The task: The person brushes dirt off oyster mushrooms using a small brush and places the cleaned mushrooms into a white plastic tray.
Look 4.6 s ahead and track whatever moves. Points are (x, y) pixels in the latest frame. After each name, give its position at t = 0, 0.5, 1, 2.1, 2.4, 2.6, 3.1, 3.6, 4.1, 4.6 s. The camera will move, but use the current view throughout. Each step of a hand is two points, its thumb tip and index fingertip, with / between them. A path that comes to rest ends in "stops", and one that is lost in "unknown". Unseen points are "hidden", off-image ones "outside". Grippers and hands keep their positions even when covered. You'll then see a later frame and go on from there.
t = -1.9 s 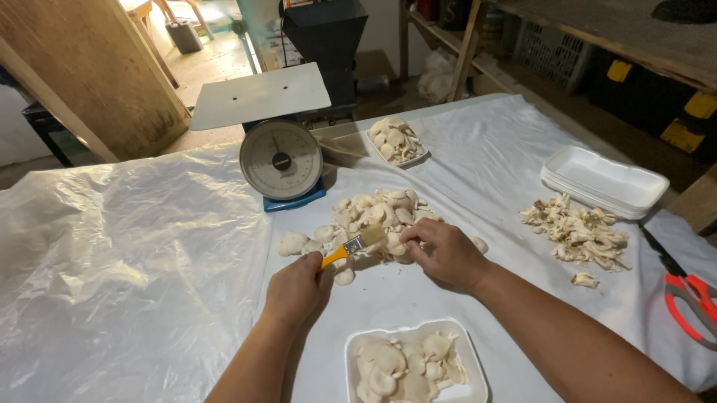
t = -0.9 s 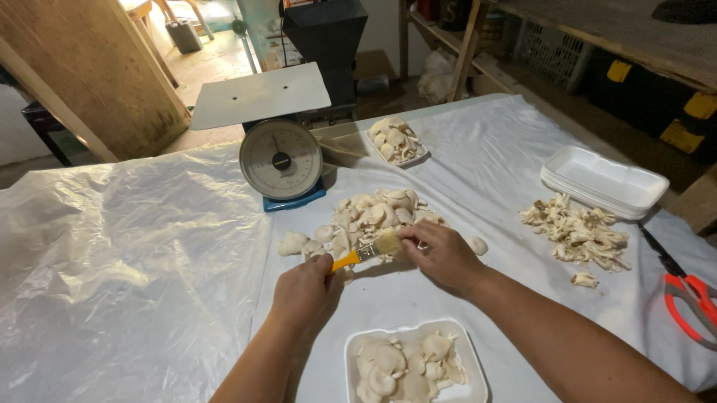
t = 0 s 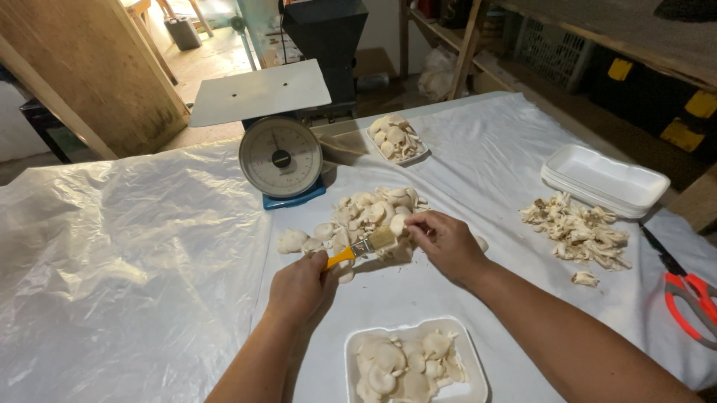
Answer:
small yellow-handled brush: (355, 250) (357, 250) (362, 254) (360, 251) (357, 251) (353, 247) (350, 247) (357, 250) (359, 251) (341, 240)
oyster mushroom: (399, 225) (394, 227) (391, 231) (392, 229) (394, 227) (398, 222) (394, 227) (390, 236) (391, 242) (388, 222)
left hand: (330, 270)/(327, 274) (331, 271)/(331, 274) (335, 271)/(331, 275) (332, 271)/(334, 272) (332, 268)/(328, 273) (324, 268)/(326, 270) (321, 268)/(324, 267) (334, 269)/(326, 273) (333, 271)/(327, 275) (317, 267)/(313, 270)
right hand: (410, 230)/(408, 223) (407, 236)/(405, 231) (405, 240)/(403, 235) (405, 235)/(403, 230) (407, 233)/(404, 228) (410, 232)/(407, 227) (409, 234)/(406, 229) (404, 243)/(399, 238) (399, 248)/(396, 245) (398, 225)/(397, 219)

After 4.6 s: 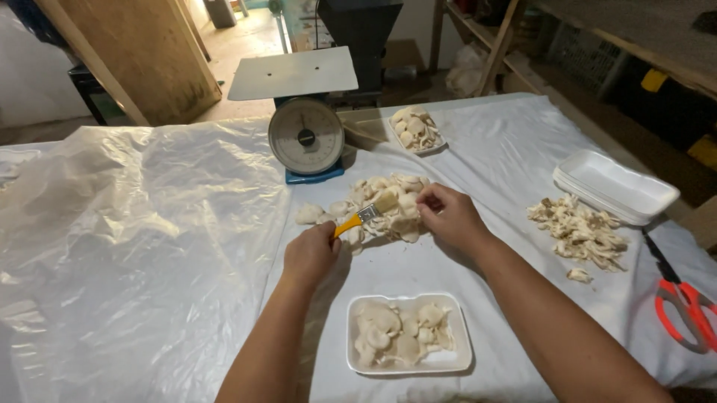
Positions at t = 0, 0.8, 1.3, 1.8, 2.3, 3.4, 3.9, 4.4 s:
small yellow-handled brush: (362, 217) (363, 229) (362, 230) (370, 240) (364, 235) (372, 235) (371, 235) (377, 239)
oyster mushroom: (409, 205) (400, 226) (398, 230) (404, 232) (409, 226) (413, 217) stops
left hand: (337, 240)/(333, 243) (336, 248)/(336, 255) (335, 250)/(336, 252) (346, 258)/(341, 263) (336, 256)/(335, 260) (345, 254)/(343, 257) (343, 253)/(345, 255) (347, 254)/(349, 256)
right hand: (419, 209)/(418, 202) (414, 226)/(410, 223) (413, 231)/(408, 231) (413, 232)/(408, 231) (425, 227)/(419, 224) (423, 220)/(423, 219) (424, 219)/(422, 217) (418, 224)/(415, 219)

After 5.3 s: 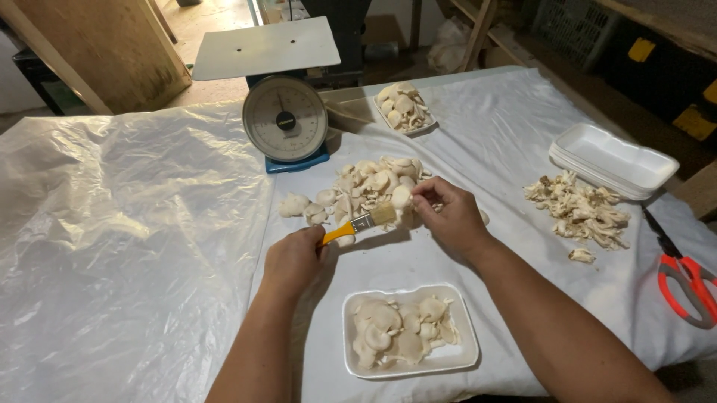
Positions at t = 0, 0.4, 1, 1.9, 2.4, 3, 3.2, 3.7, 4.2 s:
small yellow-handled brush: (355, 225) (360, 227) (355, 224) (355, 222) (338, 216) stops
oyster mushroom: (401, 198) (395, 205) (395, 206) (392, 214) (395, 210) (412, 346) (428, 342) (433, 348) (433, 348)
left hand: (326, 249)/(325, 250) (332, 248)/(330, 251) (326, 246)/(327, 246) (323, 245)/(326, 245) (313, 241)/(312, 241) (314, 244)/(316, 244) stops
right hand: (413, 201)/(410, 196) (407, 209)/(404, 203) (407, 210)/(404, 205) (405, 215)/(401, 210) (411, 211)/(411, 203) (432, 345)/(431, 338) (446, 342)/(446, 337) (430, 271)/(420, 279) (417, 215)/(407, 206)

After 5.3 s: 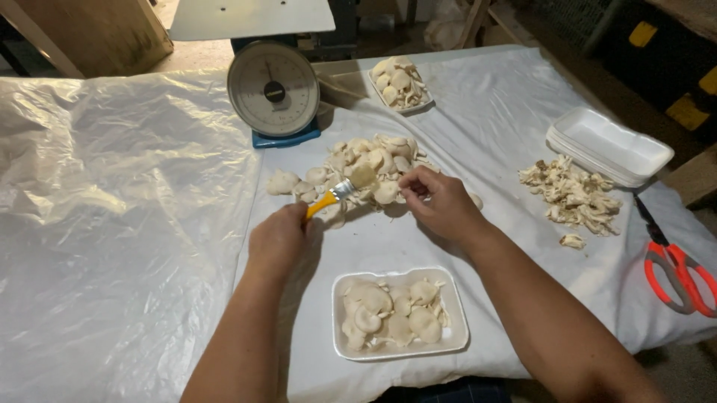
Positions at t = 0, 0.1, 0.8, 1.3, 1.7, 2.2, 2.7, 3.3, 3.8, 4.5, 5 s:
small yellow-handled brush: (336, 194) (353, 201) (349, 198) (337, 194) (348, 200) (359, 208) (357, 207) (357, 207) (350, 204) (358, 215) (350, 209)
left hand: (311, 222)/(309, 222) (321, 225)/(321, 225) (326, 224)/(322, 223) (311, 222)/(311, 224) (321, 226)/(324, 227) (328, 228)/(330, 231) (327, 227)/(327, 231) (328, 230)/(331, 231) (321, 229)/(321, 231) (328, 236)/(327, 239) (320, 232)/(318, 237)

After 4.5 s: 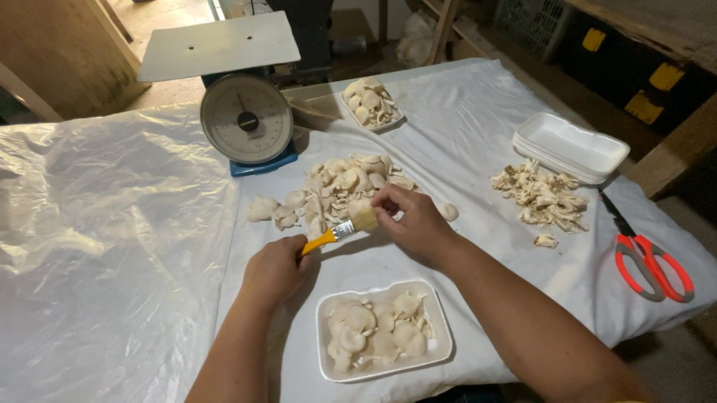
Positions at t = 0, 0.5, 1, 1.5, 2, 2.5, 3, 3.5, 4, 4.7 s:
small yellow-handled brush: (336, 232) (328, 227) (319, 221) (326, 222) (335, 228) (328, 224) (327, 224) (333, 226) stops
left hand: (308, 255)/(308, 258) (301, 252)/(299, 256) (292, 248)/(292, 249) (295, 248)/(297, 251) (306, 251)/(308, 255) (300, 249)/(300, 252) (296, 248)/(299, 250) (303, 251)/(307, 253) stops

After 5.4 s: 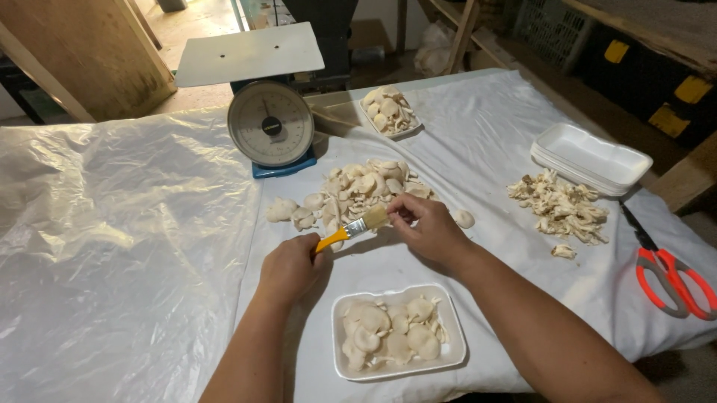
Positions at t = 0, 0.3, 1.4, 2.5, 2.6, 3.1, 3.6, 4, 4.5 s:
small yellow-handled brush: (348, 231) (333, 221) (337, 225) (338, 224) (332, 221) (332, 224) (343, 231) (345, 234) (344, 227)
oyster mushroom: (380, 215) (381, 211) (384, 201) (379, 210) (382, 206) (381, 215) stops
left hand: (319, 252)/(323, 255) (309, 248)/(312, 249) (309, 250)/(311, 248) (313, 249)/(313, 249) (309, 246)/(306, 248) (307, 250)/(307, 248) (317, 254)/(317, 256) (322, 256)/(323, 258) (316, 250)/(315, 252)
right hand: (391, 217)/(388, 214) (398, 210)/(394, 207) (402, 206)/(398, 200) (395, 212)/(389, 209) (400, 209)/(395, 205) (396, 212)/(391, 209) (390, 218)/(384, 213) stops

